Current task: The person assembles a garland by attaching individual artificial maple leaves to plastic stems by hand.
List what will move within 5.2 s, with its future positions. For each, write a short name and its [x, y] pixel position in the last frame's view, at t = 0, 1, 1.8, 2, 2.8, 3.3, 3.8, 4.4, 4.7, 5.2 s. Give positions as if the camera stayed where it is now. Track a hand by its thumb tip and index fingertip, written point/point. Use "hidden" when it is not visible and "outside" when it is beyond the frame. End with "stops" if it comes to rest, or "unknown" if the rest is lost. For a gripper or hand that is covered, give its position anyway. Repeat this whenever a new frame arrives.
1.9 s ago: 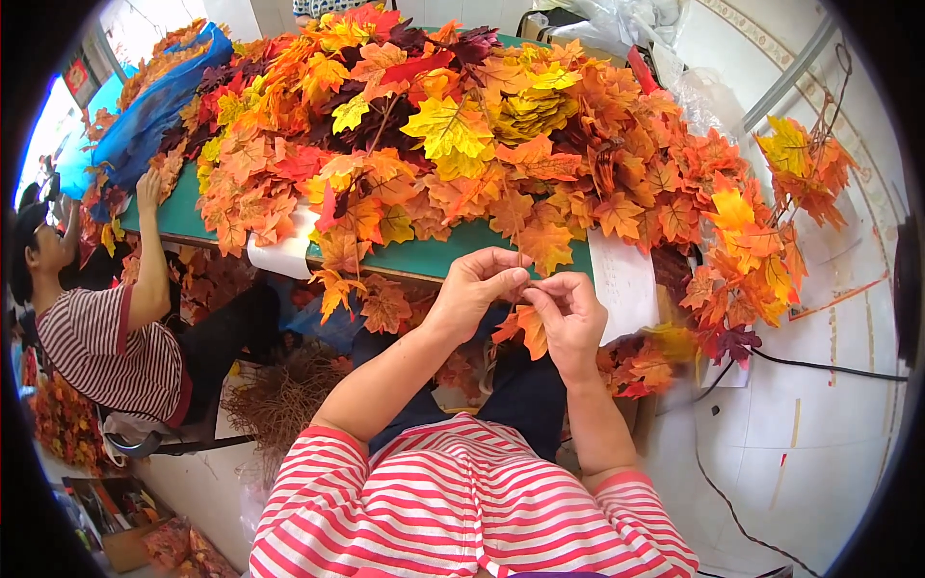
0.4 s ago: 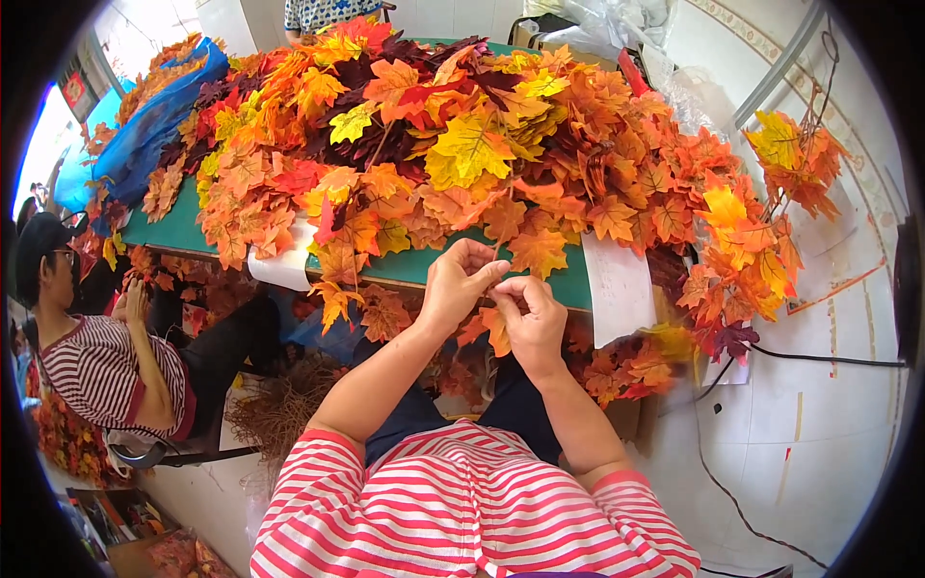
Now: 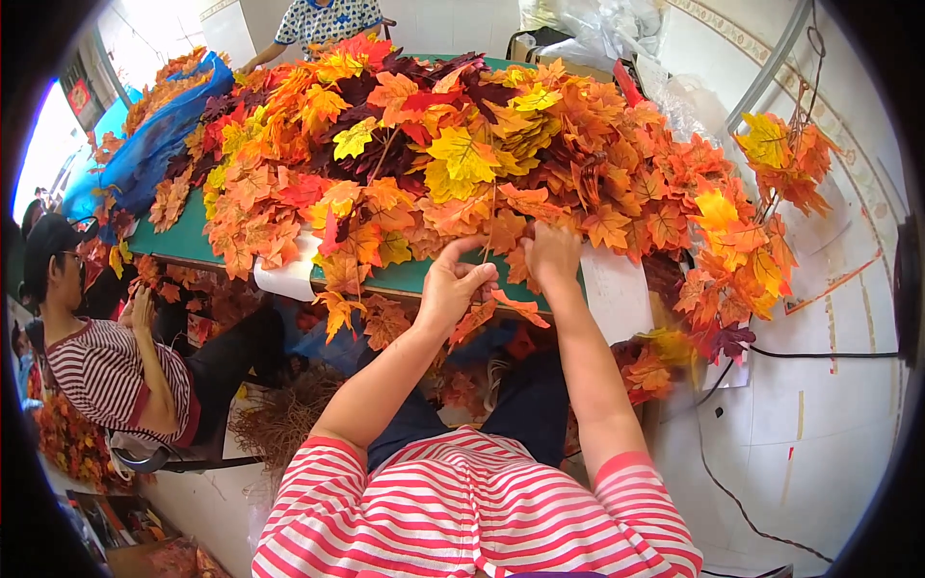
plastic stem with autumn maple leaves: [488, 231] [494, 223] [485, 227] [482, 225] [486, 223] [495, 224] [498, 219] [484, 216] [463, 218] [475, 223]
orange maple leaf: [523, 263] [519, 306] [511, 293] [507, 300] hidden hidden hidden hidden hidden hidden
yellow maple leaf: hidden hidden [494, 136] [485, 131] [478, 130] [486, 132] [489, 144] [497, 161] [501, 156] [482, 179]
left hand: [488, 263]/[479, 244] [488, 247]/[497, 242] [481, 251]/[490, 248] [480, 252]/[489, 248] [491, 253]/[501, 249] [497, 263]/[504, 255] [497, 272]/[504, 258] [484, 239]/[492, 243] [479, 243]/[486, 244] [470, 239]/[480, 245]
right hand: [531, 238]/[537, 236] [515, 273]/[516, 268] [506, 268]/[502, 256] [503, 269]/[499, 258] [505, 267]/[513, 266] [509, 268]/[515, 270] [509, 268]/[514, 270] [517, 215]/[510, 202] [478, 219]/[458, 220] [484, 227]/[469, 210]

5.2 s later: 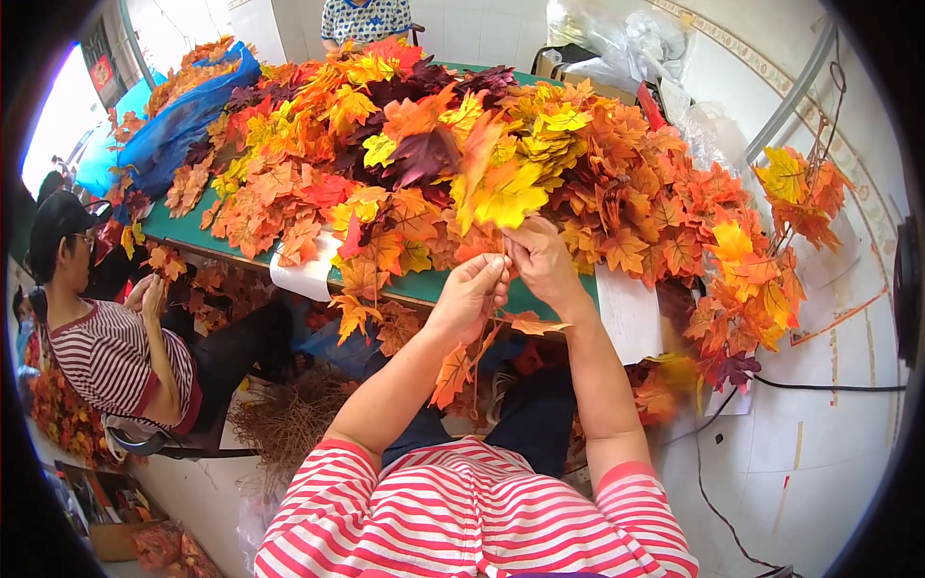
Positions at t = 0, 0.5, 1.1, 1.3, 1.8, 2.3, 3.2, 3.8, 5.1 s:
plastic stem with autumn maple leaves: [499, 238] [505, 235] [474, 235] [489, 226] [509, 240] [510, 240] [511, 241] [511, 242] [524, 242]
red-orange maple leaf: hidden hidden [542, 251] [546, 258] [546, 327] stops
yellow maple leaf: [509, 195] [527, 190] [486, 166] [507, 182] [520, 184] [518, 184] [517, 185] [518, 185] [548, 196]
left hand: [493, 254]/[502, 261] [498, 250]/[495, 254] [473, 201]/[484, 213] [486, 214]/[494, 214] [517, 255]/[498, 208] [516, 256]/[499, 209] unknown
right hand: [507, 243]/[494, 226] [517, 250]/[517, 242] [535, 265]/[535, 258] [567, 240]/[567, 234] [537, 296]/[545, 291] [537, 292]/[546, 289] stops

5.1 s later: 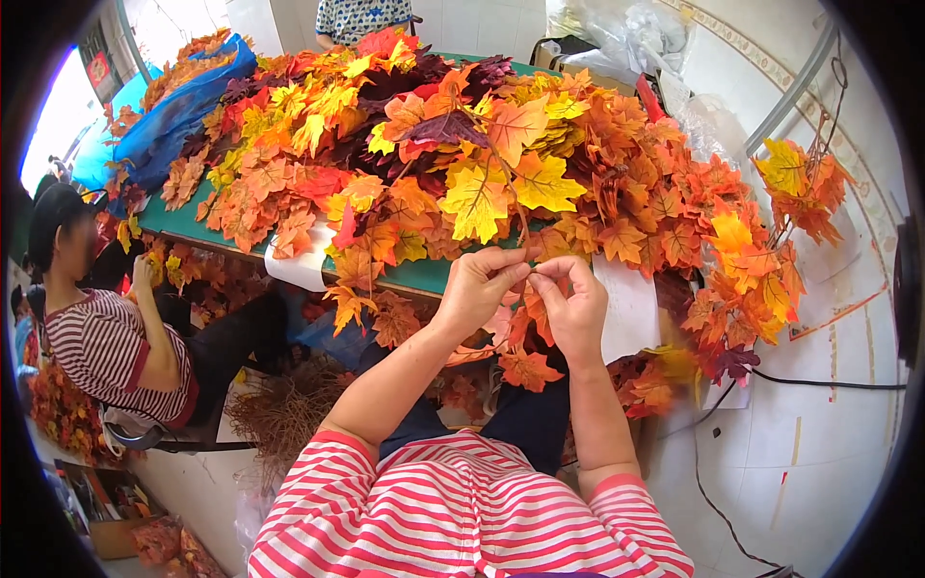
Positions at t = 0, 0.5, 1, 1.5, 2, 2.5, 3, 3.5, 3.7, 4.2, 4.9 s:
plastic stem with autumn maple leaves: [522, 231] [516, 227] [521, 226] [509, 230] [506, 229] [491, 233] [492, 220] [498, 217] [495, 202] [522, 214] [515, 220]
yellow maple leaf: [546, 185] [530, 178] [545, 188] [534, 195] [550, 248] [537, 245] [524, 243] [528, 256] [562, 267] [539, 296] [529, 310]
left hand: [523, 269]/[533, 253] [521, 265]/[532, 247] [522, 273]/[531, 250] [499, 234]/[510, 230] [511, 248]/[515, 237] [492, 256]/[507, 248] [485, 182]/[494, 177] [480, 155]/[480, 149] [474, 136]/[473, 138] [506, 206]/[514, 202] [516, 236]/[519, 234]
right hand: [537, 276]/[545, 272] [532, 273]/[535, 265] [530, 274]/[534, 268] [522, 281]/[526, 276] [518, 183]/[508, 173] [495, 195]/[486, 192] [504, 199]/[500, 189] [519, 222]/[516, 217] [543, 227]/[538, 225] [522, 259]/[514, 258] [529, 264]/[534, 261]

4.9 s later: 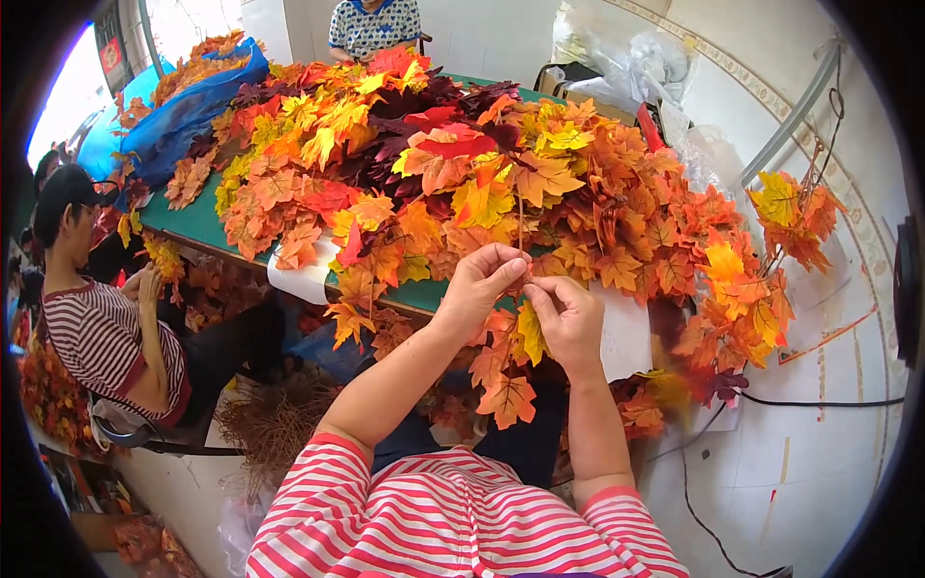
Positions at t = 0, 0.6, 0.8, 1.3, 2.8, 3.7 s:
yellow maple leaf: [530, 332] [532, 336] [532, 334] [530, 332] [473, 363] [471, 326]
left hand: [520, 261]/[524, 259] [527, 268]/[525, 269] [526, 270]/[527, 272] [518, 269]/[526, 266] [499, 261]/[506, 260] [503, 182]/[515, 177]
right hand: [532, 288]/[536, 286] [531, 288]/[533, 285] [532, 285]/[533, 282] [526, 277]/[526, 278] [523, 193]/[517, 185] [531, 187]/[525, 177]

